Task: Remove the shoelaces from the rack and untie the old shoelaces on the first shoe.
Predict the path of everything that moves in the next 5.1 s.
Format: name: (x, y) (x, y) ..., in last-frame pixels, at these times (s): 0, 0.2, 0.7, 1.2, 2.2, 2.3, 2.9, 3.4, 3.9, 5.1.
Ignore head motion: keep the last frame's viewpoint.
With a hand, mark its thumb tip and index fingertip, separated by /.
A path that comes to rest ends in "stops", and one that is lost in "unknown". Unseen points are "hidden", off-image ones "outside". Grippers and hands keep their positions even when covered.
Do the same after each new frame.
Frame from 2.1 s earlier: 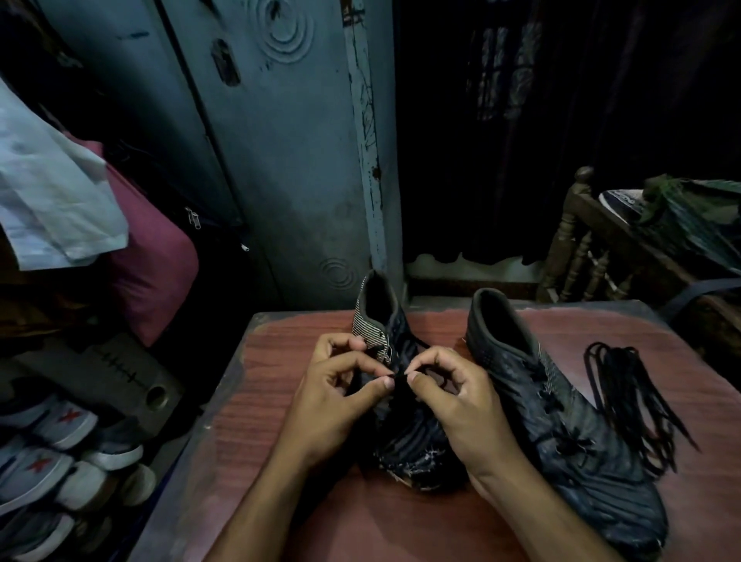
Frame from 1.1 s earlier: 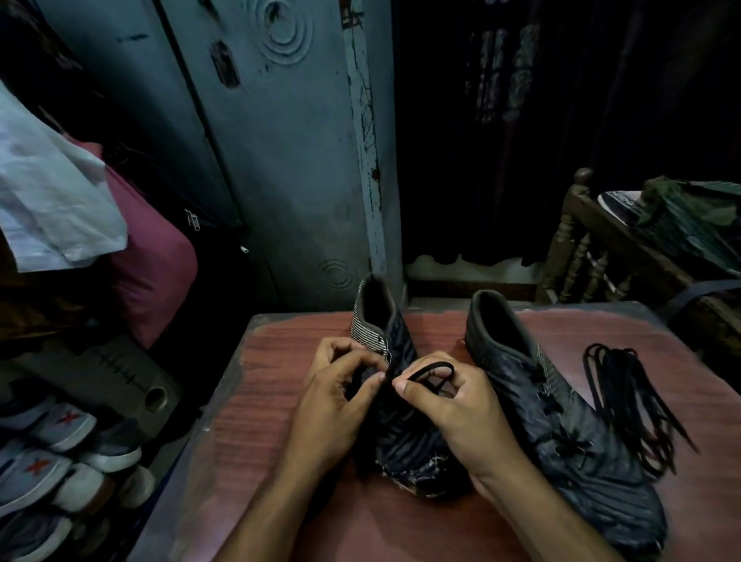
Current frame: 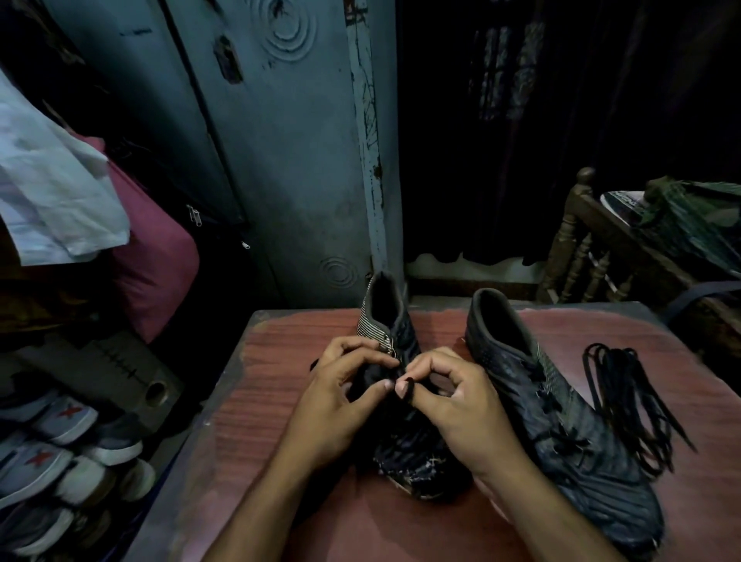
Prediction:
dark grey sports shoe with patterned side: (401, 390) (401, 392) (403, 391) (400, 391) (379, 388) (382, 387) (383, 388) (390, 393) stops
old black shoelace: (409, 385) (405, 388) (437, 362) (451, 350) (382, 384) (388, 383) (387, 382) (391, 380) (391, 377) (396, 389)
left hand: (392, 383)/(398, 363) (384, 375)/(391, 365) (391, 380)/(387, 372) (384, 387)/(392, 355) (365, 365)/(364, 364) (364, 364)/(363, 364) (386, 370)/(379, 367) (390, 388)/(391, 379) (389, 385)/(391, 364) (388, 378)/(393, 398)
right hand: (393, 382)/(403, 385) (393, 388)/(403, 389) (426, 347)/(429, 358) (470, 328)/(455, 337) (385, 397)/(382, 395) (398, 384)/(401, 375) (392, 397)/(399, 372) (400, 395)/(393, 359) (395, 384)/(399, 385) (396, 379)/(404, 393)

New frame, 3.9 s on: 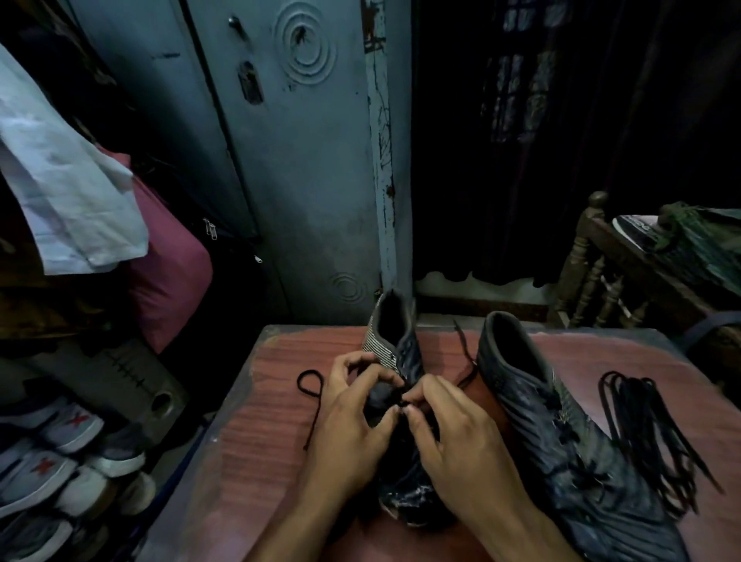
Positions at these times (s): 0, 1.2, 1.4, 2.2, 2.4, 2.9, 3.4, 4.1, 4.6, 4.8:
old black shoelace: (402, 399) (407, 412) (401, 409) (410, 409) (410, 410) (408, 418) (412, 425) (410, 420) (413, 412) (414, 412)
left hand: (400, 407)/(402, 385) (400, 400)/(404, 421) (405, 394)/(409, 406) (412, 396)/(415, 410) (415, 397)/(413, 413) (418, 428)/(414, 436) (424, 440)/(418, 451) (422, 429)/(409, 444) (418, 398)/(409, 433) (422, 397)/(411, 428)
right hand: (407, 406)/(410, 408) (407, 401)/(414, 416) (392, 416)/(401, 424) (405, 409)/(418, 427) (410, 420)/(420, 433) (404, 394)/(408, 424) (410, 407)/(416, 422) (403, 395)/(410, 434) (409, 408)/(434, 439) (412, 416)/(441, 447)

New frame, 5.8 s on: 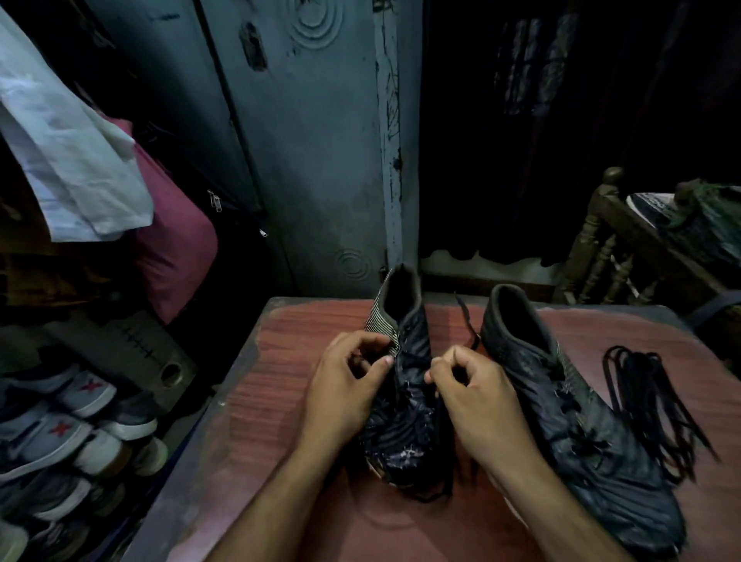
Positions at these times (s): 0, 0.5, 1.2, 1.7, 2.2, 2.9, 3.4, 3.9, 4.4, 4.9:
dark grey sports shoe with patterned side: (403, 380) (403, 380) (401, 385) (405, 379) (413, 386) (415, 395) (409, 392) (407, 392) (395, 394) (392, 398)
old black shoelace: (437, 394) (441, 389) (445, 379) (442, 391) (393, 408) (346, 434) (354, 431) (346, 432) (340, 416) (381, 411)
left hand: (389, 359)/(390, 341) (391, 360)/(392, 338) (383, 360)/(381, 326) (388, 359)/(388, 329) (429, 481)/(414, 441) (324, 462)/(348, 435) (343, 429)/(351, 394) (330, 442)/(326, 440) (322, 402)/(330, 370) (357, 421)/(370, 414)
right hand: (431, 362)/(439, 387) (443, 357)/(442, 380) (460, 348)/(452, 367) (460, 327)/(449, 356) (394, 377)/(393, 387) (364, 429)/(356, 440) (433, 377)/(424, 368) (423, 389)/(424, 362) (409, 394)/(413, 367) (437, 429)/(443, 432)

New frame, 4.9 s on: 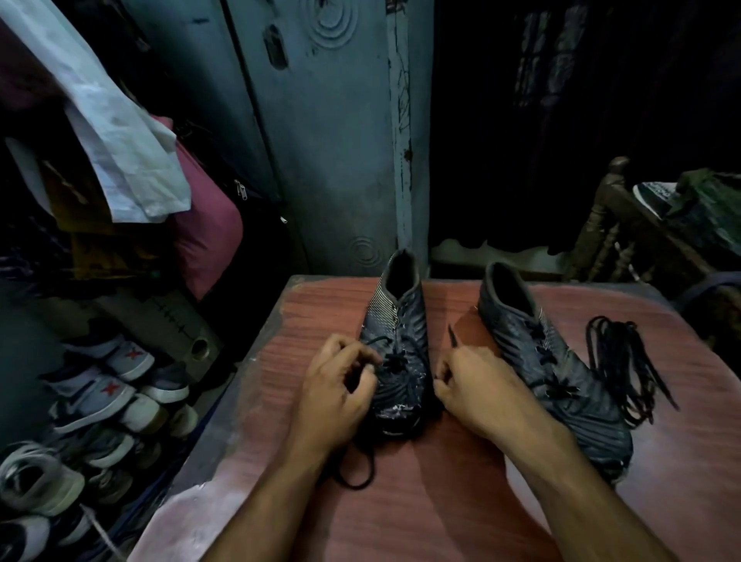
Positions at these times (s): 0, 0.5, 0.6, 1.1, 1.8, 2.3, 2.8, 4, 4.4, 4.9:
dark grey sports shoe with patterned side: (396, 348) (394, 347) (391, 346) (394, 344) (396, 347) (402, 347) (411, 349) (403, 353) (406, 356) (408, 363)
old black shoelace: (388, 364) (406, 366) (394, 366) (389, 360) (393, 375) (399, 371) (395, 371) (393, 378) (404, 395) (403, 405)
left hand: (368, 369)/(378, 364) (388, 381)/(386, 329) (387, 383)/(385, 329) (389, 380)/(395, 351) (387, 370)/(391, 365) (393, 378)/(397, 369) (388, 377)/(381, 368) (378, 387)/(385, 385) (403, 427)/(415, 421) (397, 390)/(398, 409)
right hand: (435, 378)/(440, 382) (422, 364)/(418, 362) (397, 366)/(394, 359) (391, 357)/(397, 359) (397, 392)/(397, 379) (392, 389)/(394, 371) (398, 370)/(401, 370) (401, 362)/(409, 388) (395, 382)/(412, 394) (396, 419)/(403, 416)

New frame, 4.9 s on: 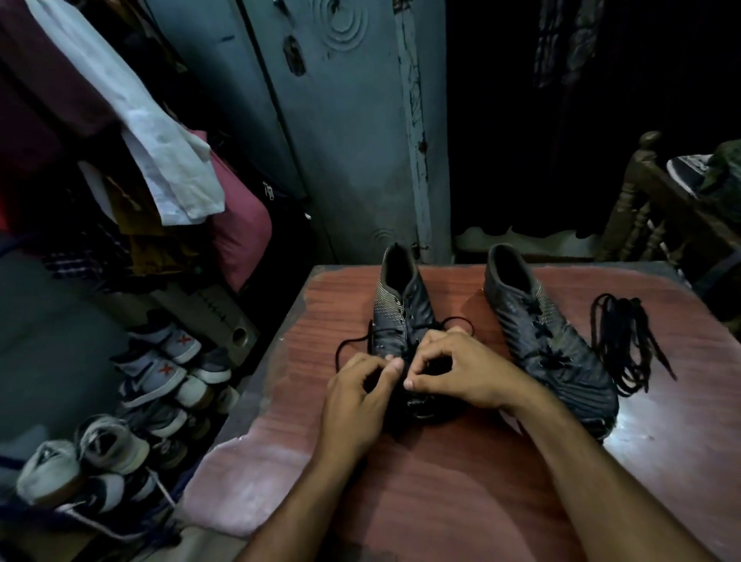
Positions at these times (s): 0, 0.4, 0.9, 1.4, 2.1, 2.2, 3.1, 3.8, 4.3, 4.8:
old black shoelace: (405, 373) (401, 366) (406, 369) (402, 370) (403, 375) (406, 374) (404, 374) (406, 376) (414, 384) (439, 349)
left hand: (399, 360)/(402, 378) (398, 369)/(400, 378) (402, 367)/(415, 373) (406, 371)/(405, 377) (393, 361)/(407, 369) (402, 365)/(411, 372) (401, 374)/(405, 352) (416, 409)/(417, 396) (405, 378)/(417, 363) (404, 381)/(399, 344)
right hand: (398, 384)/(406, 383) (399, 353)/(411, 373) (401, 366)/(413, 378) (397, 365)/(417, 382) (404, 381)/(416, 392) (406, 386)/(418, 395) (394, 376)/(408, 383) (395, 366)/(415, 383) (405, 385)/(417, 398) (440, 330)/(441, 357)

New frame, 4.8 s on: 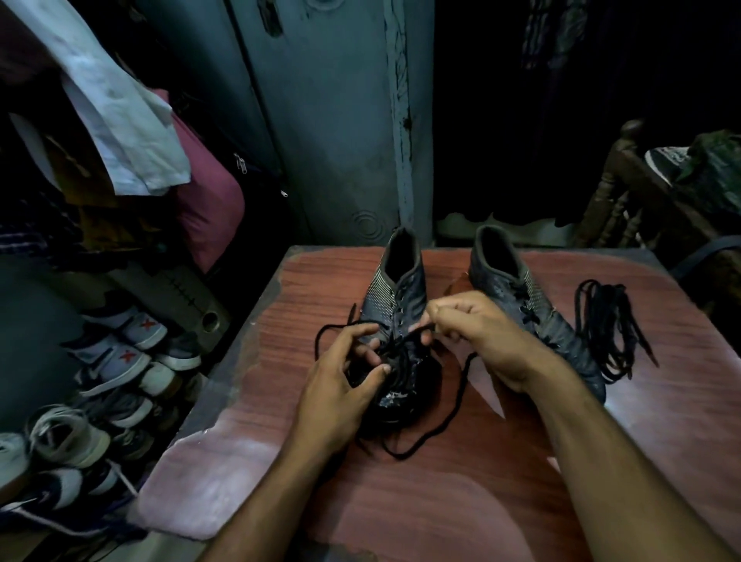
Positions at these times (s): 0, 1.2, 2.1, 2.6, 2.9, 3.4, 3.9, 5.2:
old black shoelace: (424, 334) (432, 328) (393, 341) (386, 349) (384, 352) (385, 353) (391, 346) (385, 347)
left hand: (384, 368)/(380, 328) (390, 368)/(390, 332) (380, 343)/(382, 349) (380, 352)/(383, 348) (373, 344)/(386, 348) (386, 344)/(392, 361) (386, 346)/(390, 357) (378, 346)/(380, 355)
right hand: (425, 313)/(425, 343) (451, 312)/(439, 304) (395, 341)/(389, 332) (390, 352)/(394, 349) (390, 357)/(390, 354) (389, 374)/(385, 371) (392, 354)/(395, 340) (383, 341)/(393, 355)

